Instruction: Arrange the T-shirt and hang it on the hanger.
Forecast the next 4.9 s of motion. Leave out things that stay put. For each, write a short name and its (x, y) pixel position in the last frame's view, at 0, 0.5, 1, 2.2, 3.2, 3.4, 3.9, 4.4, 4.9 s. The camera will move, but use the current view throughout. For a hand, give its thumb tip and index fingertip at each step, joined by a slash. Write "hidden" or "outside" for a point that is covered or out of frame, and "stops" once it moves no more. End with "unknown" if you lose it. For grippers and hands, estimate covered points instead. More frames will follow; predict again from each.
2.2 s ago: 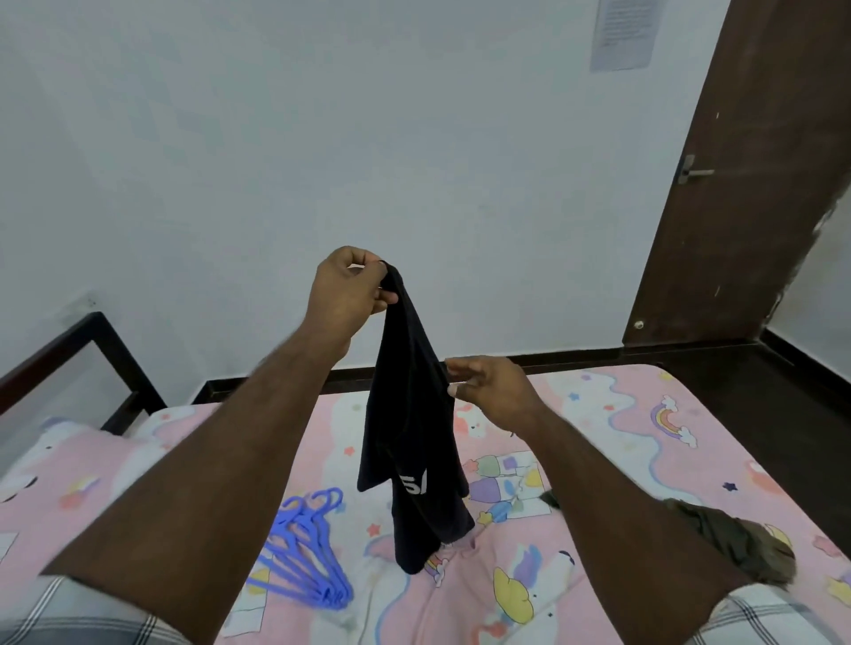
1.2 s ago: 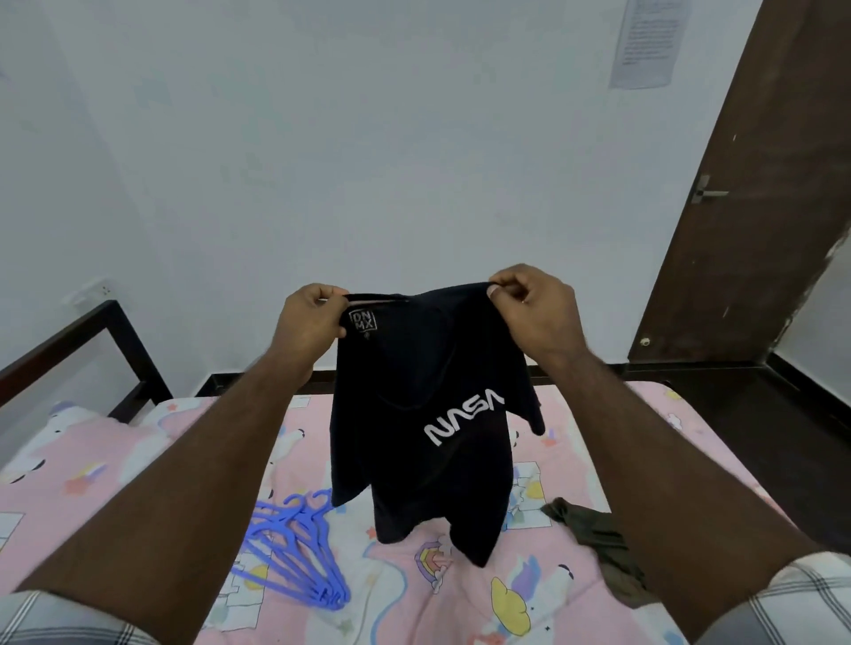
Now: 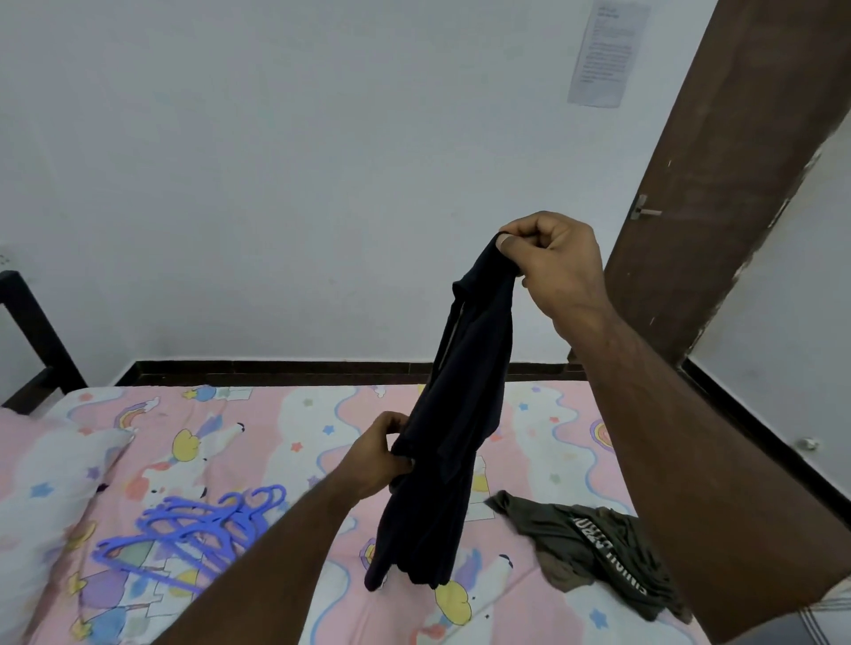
black NASA T-shirt: (449, 419) (449, 433) (419, 499) (401, 534) (412, 534) stops
blue plastic hanger: hidden hidden hidden (249, 507) (191, 525) (187, 530) (258, 474) (358, 451) (369, 430)
left hand: (408, 466)/(410, 432) (330, 369)/(341, 368) (304, 457)/(299, 466) (364, 521)/(348, 501) (227, 591)/(217, 589) (224, 589)/(218, 585) (257, 525)/(260, 518) (378, 487)/(379, 489) (385, 456)/(386, 456)
right hand: (506, 238)/(500, 237) (544, 286)/(536, 282) (542, 468)/(538, 470) (431, 505)/(434, 476) (239, 576)/(249, 560) (240, 577)/(246, 569) (308, 536)/(304, 529) (390, 522)/(385, 516) (439, 487)/(437, 487)

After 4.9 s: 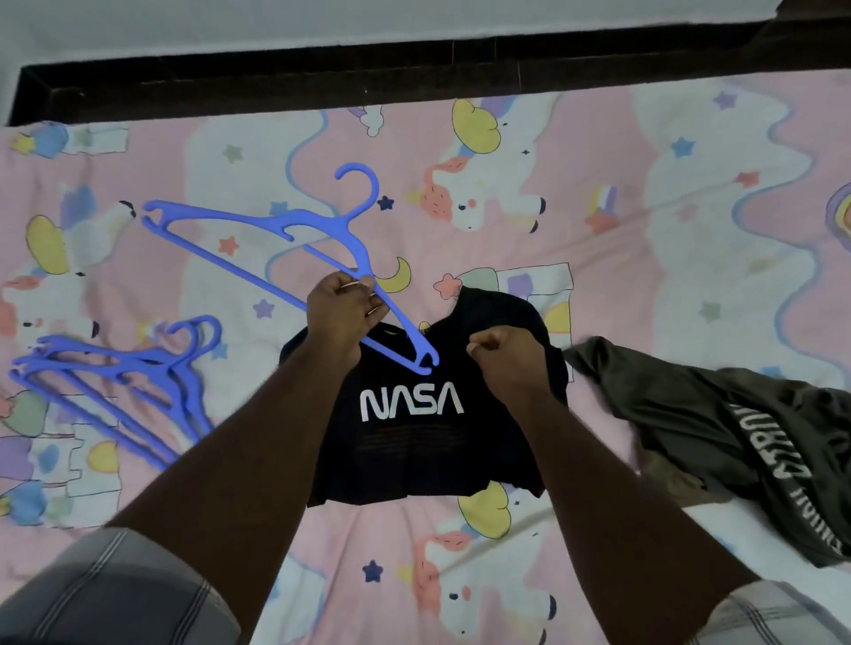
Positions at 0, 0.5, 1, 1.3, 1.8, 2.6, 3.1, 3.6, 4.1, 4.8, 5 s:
blue plastic hanger: (308, 253) (300, 239) (327, 253) (336, 261) (332, 272) (398, 307) (407, 305) (472, 250) (475, 247) (500, 279) (501, 281)
left hand: (367, 286)/(367, 292) (357, 260)/(358, 266) (380, 280)/(383, 278) (349, 250)/(343, 237) (326, 251)/(333, 233) (389, 296)/(402, 277) (347, 291)/(357, 274) (361, 329)/(367, 322) (369, 338)/(383, 333) (369, 340)/(377, 337) (368, 336)/(375, 331)
right hand: (474, 344)/(472, 340) (440, 332)/(432, 324) (458, 317)/(450, 317) (467, 305)/(462, 302) (465, 308)/(470, 321) (463, 292)/(462, 291) (443, 289)/(441, 278) (513, 246)/(509, 234) (526, 239)/(519, 220) (533, 254)/(522, 240) (533, 257)/(518, 244)

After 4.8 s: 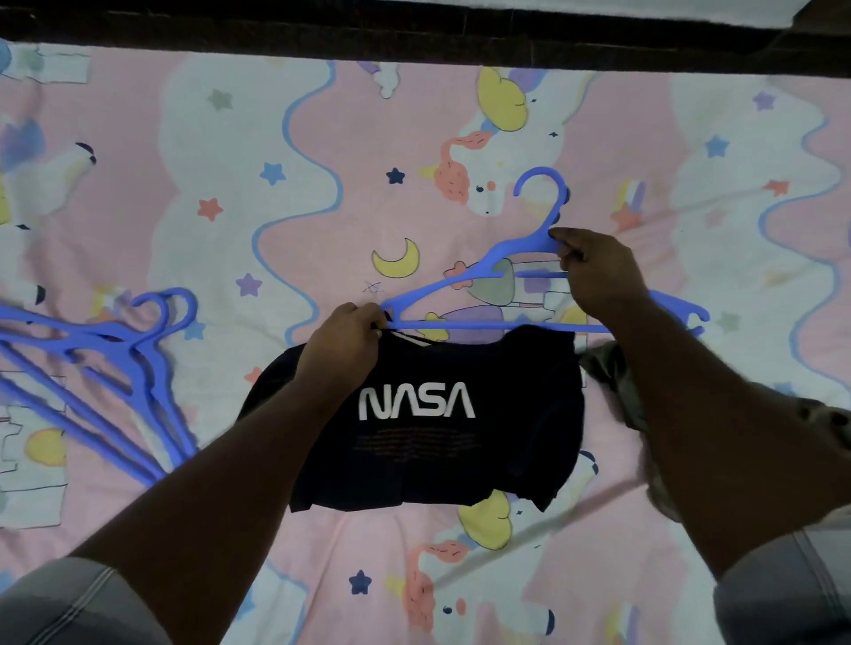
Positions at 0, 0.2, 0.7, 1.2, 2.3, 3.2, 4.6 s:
blue plastic hanger: (532, 273) (530, 276) (518, 276) (533, 251) (380, 304) (352, 298) (410, 304)
left hand: (372, 329)/(381, 326) (371, 324)/(380, 320) (366, 318)/(378, 312) (356, 322)/(367, 318) (425, 301)/(433, 287) (403, 291)/(428, 276) (382, 227)/(393, 213)
right hand: (563, 248)/(550, 231) (563, 251)/(545, 235) (556, 250)/(534, 235) (576, 221)/(555, 202) (531, 327)/(530, 325) (548, 299)/(540, 296) (501, 289)/(486, 289)

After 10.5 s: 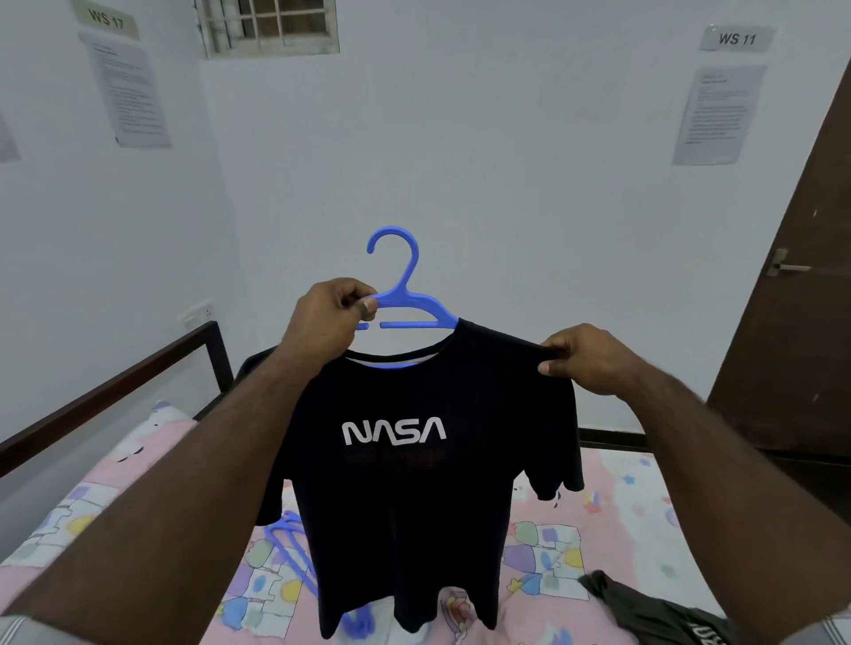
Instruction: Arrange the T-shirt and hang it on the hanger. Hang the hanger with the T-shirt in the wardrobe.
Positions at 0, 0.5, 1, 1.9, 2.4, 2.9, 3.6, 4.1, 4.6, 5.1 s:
black NASA T-shirt: (410, 465) (396, 463) (379, 482) (355, 509) (229, 633) outside hidden hidden hidden hidden
blue plastic hanger: (396, 319) (385, 310) (372, 319) (279, 293) (106, 323) outside hidden hidden hidden hidden
left hand: (367, 298)/(375, 302) (350, 288)/(359, 290) (333, 297)/(345, 300) (65, 342)/(76, 338) outside unknown
right hand: (542, 367)/(535, 361) (489, 318)/(486, 302) (428, 319)/(417, 314) (466, 311)/(452, 303) (386, 327)/(362, 323) (103, 452)/(50, 444) unknown

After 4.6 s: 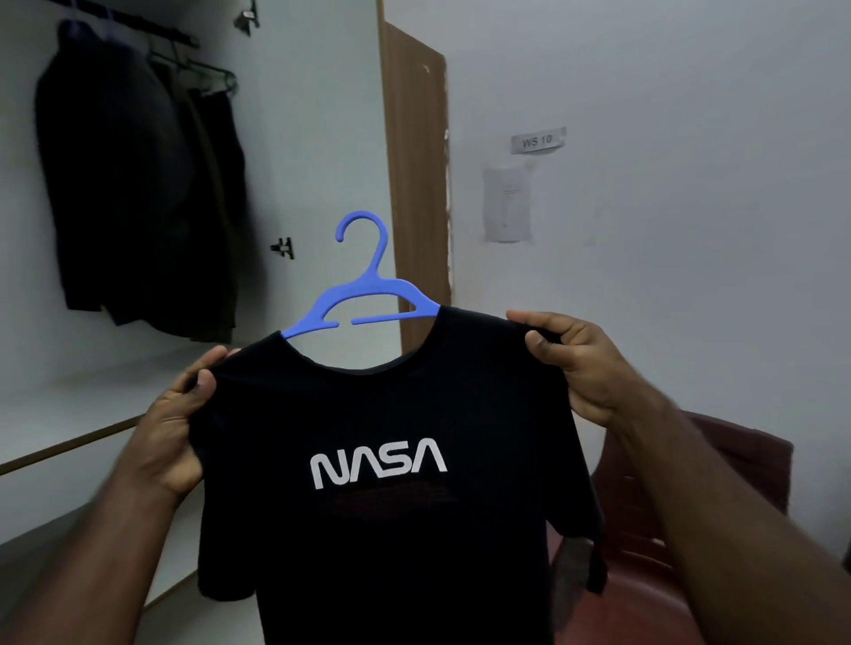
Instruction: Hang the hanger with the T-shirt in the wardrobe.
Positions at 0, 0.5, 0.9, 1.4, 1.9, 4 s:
black NASA T-shirt: (396, 489) (275, 451) (237, 407) (177, 376) (128, 323) (78, 151)
blue plastic hanger: (366, 309) (225, 289) (189, 268) (127, 253) (77, 207) (23, 52)
left hand: (211, 370)/(227, 352) (84, 355)/(96, 338) (46, 327)/(58, 313) outside/(3, 289) outside (80, 133)/(67, 109)
right hand: (528, 338)/(511, 320) (377, 309)/(365, 293) (323, 284)/(311, 274) (257, 267)/(244, 260) (203, 225)/(191, 217) (93, 35)/(92, 28)

